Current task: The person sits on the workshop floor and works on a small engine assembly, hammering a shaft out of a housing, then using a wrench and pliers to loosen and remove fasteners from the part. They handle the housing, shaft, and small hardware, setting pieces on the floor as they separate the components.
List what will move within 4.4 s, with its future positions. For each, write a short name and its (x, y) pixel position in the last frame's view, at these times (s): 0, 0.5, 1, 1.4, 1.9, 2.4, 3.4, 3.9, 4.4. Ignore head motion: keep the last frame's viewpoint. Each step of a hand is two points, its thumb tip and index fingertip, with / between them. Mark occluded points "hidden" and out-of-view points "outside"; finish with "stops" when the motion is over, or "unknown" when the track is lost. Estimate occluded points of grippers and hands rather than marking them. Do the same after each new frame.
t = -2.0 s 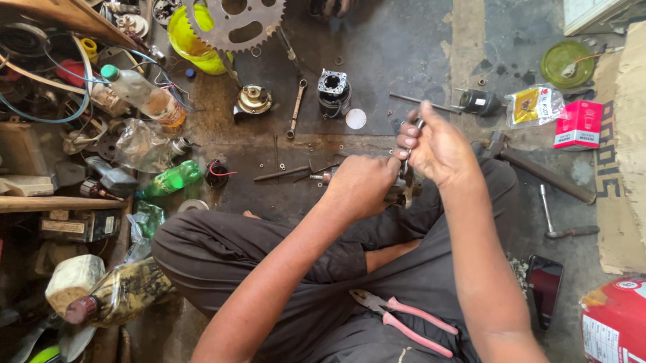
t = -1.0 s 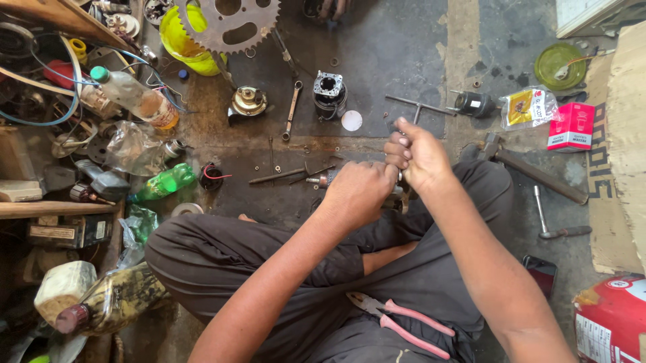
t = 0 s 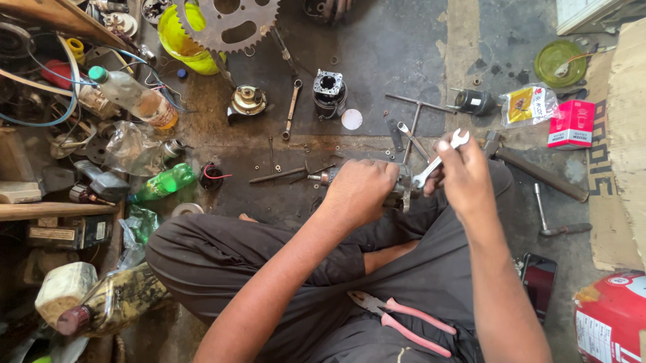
silver open-end wrench: (440, 159) (416, 144) (405, 151) (421, 174) (413, 144) (402, 151) (410, 149) (426, 154) (430, 157)
right hand: (442, 142)/(439, 146) (414, 131)/(419, 117) (397, 142)/(396, 131) (413, 164)/(433, 159) (408, 136)/(409, 123) (400, 138)/(396, 126) (410, 136)/(410, 118) (416, 153)/(429, 139) (429, 152)/(442, 130)

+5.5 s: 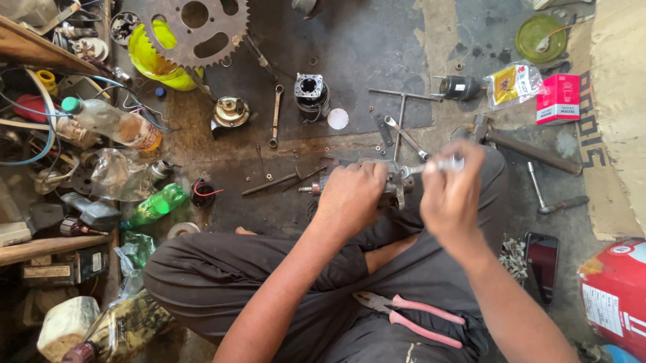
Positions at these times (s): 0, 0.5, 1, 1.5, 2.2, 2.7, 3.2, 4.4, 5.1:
silver open-end wrench: (431, 167) (392, 146) (392, 151) (395, 148) (406, 156) (426, 189) (425, 170) (413, 181) (416, 177)
left hand: (372, 207)/(374, 179) (385, 211)/(376, 176) (383, 210)/(376, 176) (381, 209)/(374, 178) (380, 211)/(373, 176) (383, 209)/(375, 174) (379, 209)/(384, 168) (373, 204)/(381, 168) (376, 199)/(383, 169)
right hand: (429, 162)/(445, 152) (387, 132)/(386, 128) (387, 133)/(390, 147) (390, 133)/(392, 144) (398, 157)/(395, 160) (416, 188)/(409, 181) (424, 167)/(415, 169) (418, 178)/(414, 179) (420, 167)/(409, 185)

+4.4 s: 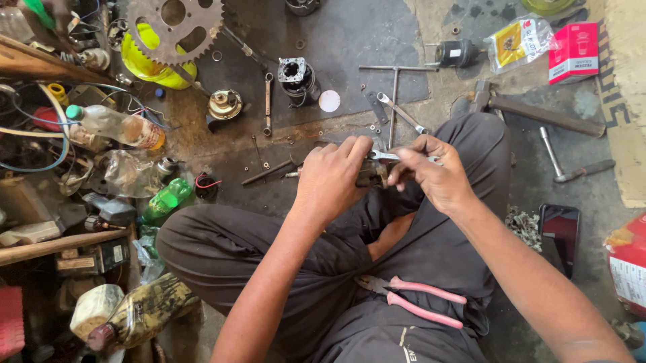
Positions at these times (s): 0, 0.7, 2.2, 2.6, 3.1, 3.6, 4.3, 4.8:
silver open-end wrench: (402, 157) (407, 153) (402, 149) (394, 154) (388, 145) (392, 144) (394, 158) (389, 156)
left hand: (362, 184)/(364, 146) (364, 179)/(366, 147) (372, 174)/(364, 146) (368, 170)/(363, 144) (375, 175)/(359, 147) (377, 173)/(357, 149) (385, 170)/(355, 150) (384, 168)/(359, 152)
right hand: (406, 154)/(404, 155) (410, 142)/(401, 162) (388, 154)/(385, 143) (391, 160)/(388, 147) (391, 156)/(378, 145) (385, 145)/(382, 132) (391, 152)/(395, 164) (392, 155)/(395, 165)

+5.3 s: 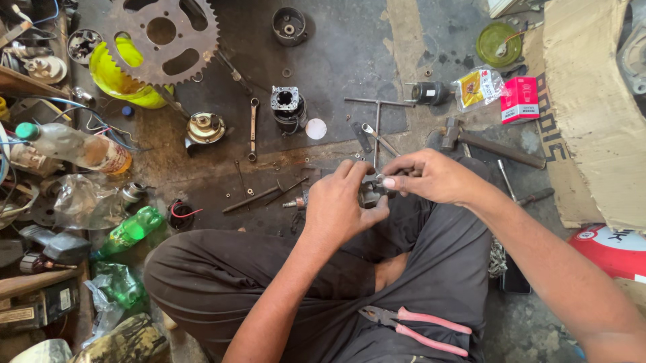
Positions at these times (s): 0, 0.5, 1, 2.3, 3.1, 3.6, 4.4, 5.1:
silver open-end wrench: (392, 180) (392, 180) (386, 185) (391, 176) (386, 183) (405, 178) (394, 179) (393, 179)
right hand: (389, 185)/(383, 179) (389, 187)/(383, 179) (385, 192)/(377, 184) (395, 182)/(388, 165) (383, 191)/(375, 183) (390, 172)/(390, 165) (377, 178)/(373, 180) (381, 184)/(374, 176)

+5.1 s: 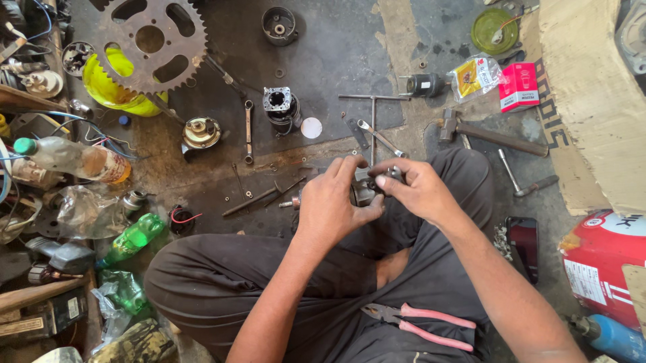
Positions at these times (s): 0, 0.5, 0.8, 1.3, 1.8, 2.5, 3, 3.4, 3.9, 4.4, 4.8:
starter motor assembly with metal housing: (360, 189) (359, 190) (361, 184) (348, 189) (348, 194) (337, 197) (335, 196) (337, 194) (367, 193) (376, 188) (377, 187)
silver open-end wrench: (391, 174) (406, 124) (370, 144) (404, 131) stops
dark cylindrical solenoid: hidden hidden hidden (326, 197) (324, 195) (252, 172) (246, 168) stops
small pinion gear shaft: hidden hidden hidden hidden hidden hidden hidden hidden (397, 188) (397, 188) (440, 161)
left hand: (379, 197)/(362, 162) (375, 199)/(357, 170) (371, 195)/(351, 178) (335, 183)/(333, 184) (331, 175)/(332, 184) (256, 145)/(246, 153) (263, 160)/(239, 152) (303, 176)/(286, 168) (368, 203)/(351, 180) (381, 194)/(367, 173) (381, 208)/(365, 158)
right hand: (378, 180)/(370, 172) (388, 122)/(390, 114) (356, 146)/(352, 136) (376, 186)/(363, 156) (357, 213)/(350, 174) (352, 212)/(345, 176) (354, 210)/(343, 180) (357, 200)/(353, 175) (386, 199)/(395, 166) (378, 195)/(383, 169) (426, 157)/(432, 148)

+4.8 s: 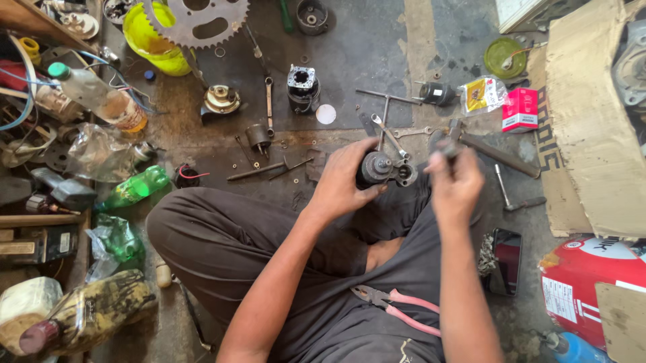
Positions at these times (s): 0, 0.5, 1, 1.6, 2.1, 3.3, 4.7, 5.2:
starter motor assembly with metal housing: (383, 169) (376, 167) (329, 159) (340, 163) (346, 174) (354, 189) (315, 177) (250, 173)
small pinion gear shaft: (446, 149) (414, 145) (333, 123) stops
left hand: (383, 190)/(376, 140) (382, 169)/(371, 149) (306, 135)/(317, 134) (321, 121)/(336, 130) (323, 129)/(340, 138) (349, 157)/(353, 157) (294, 158)/(315, 151) (211, 166)/(236, 149)
right hand: (433, 148)/(439, 141) (389, 130)/(394, 114) (329, 194)/(352, 136) (334, 197)/(372, 159) (337, 209)/(382, 177) (348, 224)/(369, 196) (369, 207)/(375, 180) (377, 200)/(375, 192)

